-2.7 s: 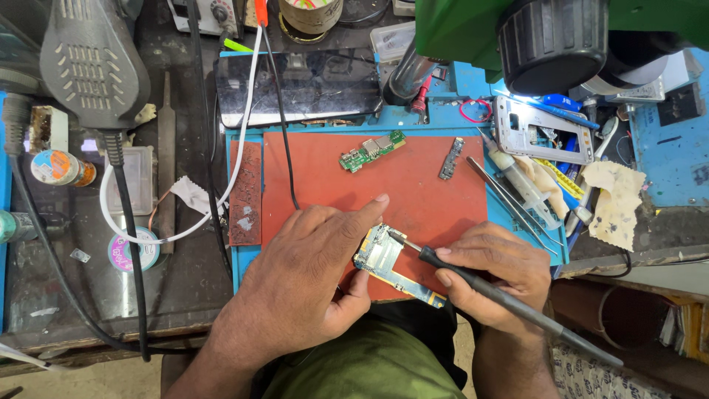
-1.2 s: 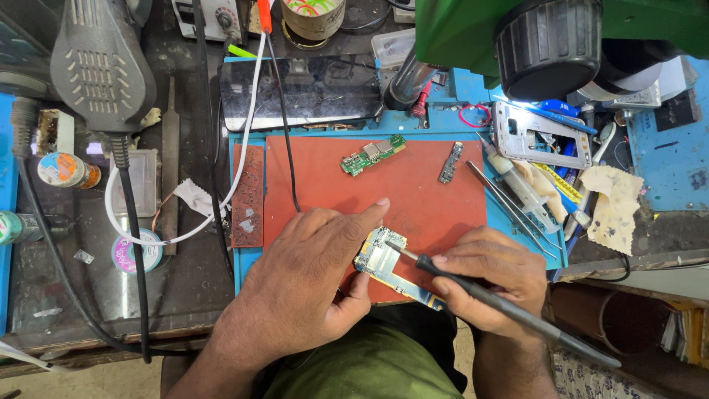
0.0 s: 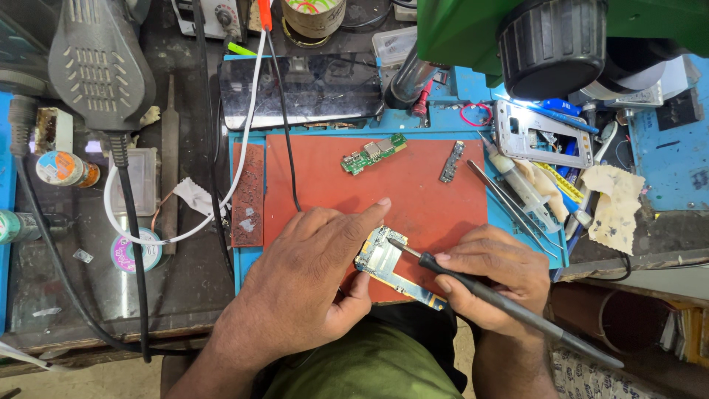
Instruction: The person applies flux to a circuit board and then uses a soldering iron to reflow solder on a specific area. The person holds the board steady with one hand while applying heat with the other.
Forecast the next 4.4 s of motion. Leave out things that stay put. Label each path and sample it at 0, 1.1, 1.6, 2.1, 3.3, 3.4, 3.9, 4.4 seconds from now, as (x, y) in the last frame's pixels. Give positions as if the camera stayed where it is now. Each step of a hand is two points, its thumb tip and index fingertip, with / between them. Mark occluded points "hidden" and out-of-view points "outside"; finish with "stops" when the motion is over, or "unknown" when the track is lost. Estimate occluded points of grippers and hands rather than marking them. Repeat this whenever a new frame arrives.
L-shaped blue phone circuit board: (382, 263) (382, 262) (382, 262) (383, 262) (388, 241) stops
black-handled soldering iron: (503, 304) (502, 306) (503, 303) (502, 303) (472, 327) stops
left hand: (361, 279)/(382, 199) (360, 279)/(382, 200) (359, 278)/(381, 198) (360, 279)/(381, 199) (388, 286)/(360, 185) stops
right hand: (438, 281)/(444, 255) (436, 281)/(445, 257) (437, 282)/(446, 258) (437, 282)/(444, 258) (419, 285)/(419, 263) stops

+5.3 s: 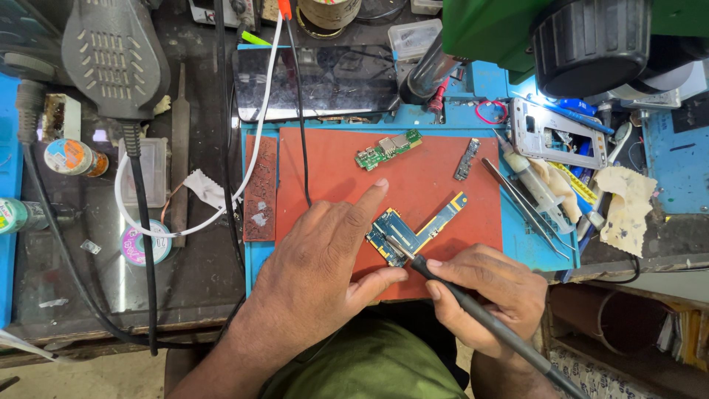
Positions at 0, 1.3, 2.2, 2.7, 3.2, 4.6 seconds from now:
L-shaped blue phone circuit board: (403, 238) (398, 263) stops
black-handled soldering iron: (489, 321) (518, 301) (519, 295) stops
left hand: (401, 284)/(378, 183) (373, 282)/(395, 189) stops
right hand: (435, 283)/(438, 260) (456, 284)/(459, 255) (455, 277)/(461, 249) stops

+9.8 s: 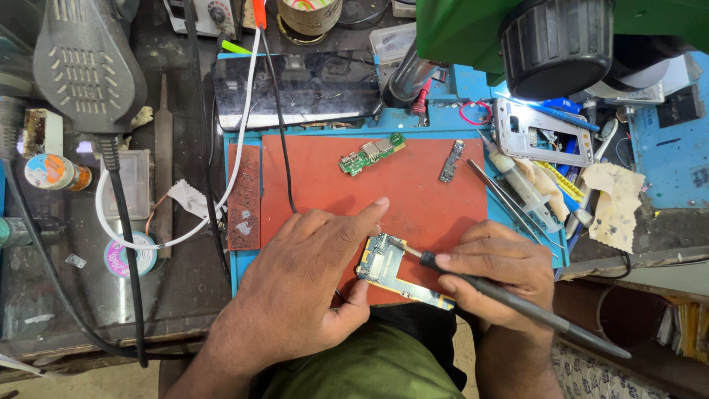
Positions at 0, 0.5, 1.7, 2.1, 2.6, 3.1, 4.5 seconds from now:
L-shaped blue phone circuit board: (384, 268) (384, 269) (378, 255) stops
black-handled soldering iron: (507, 298) (508, 300) (498, 310) (499, 306) (500, 309) (496, 309) (491, 305)
left hand: (359, 288)/(377, 199) (358, 287)/(378, 198) (353, 276)/(368, 192) stops
right hand: (441, 283)/(445, 253) (444, 284)/(446, 255) (432, 296)/(435, 265) (433, 296)/(435, 265) (438, 298)/(435, 265) (436, 297)/(433, 265) (429, 299)/(431, 263)

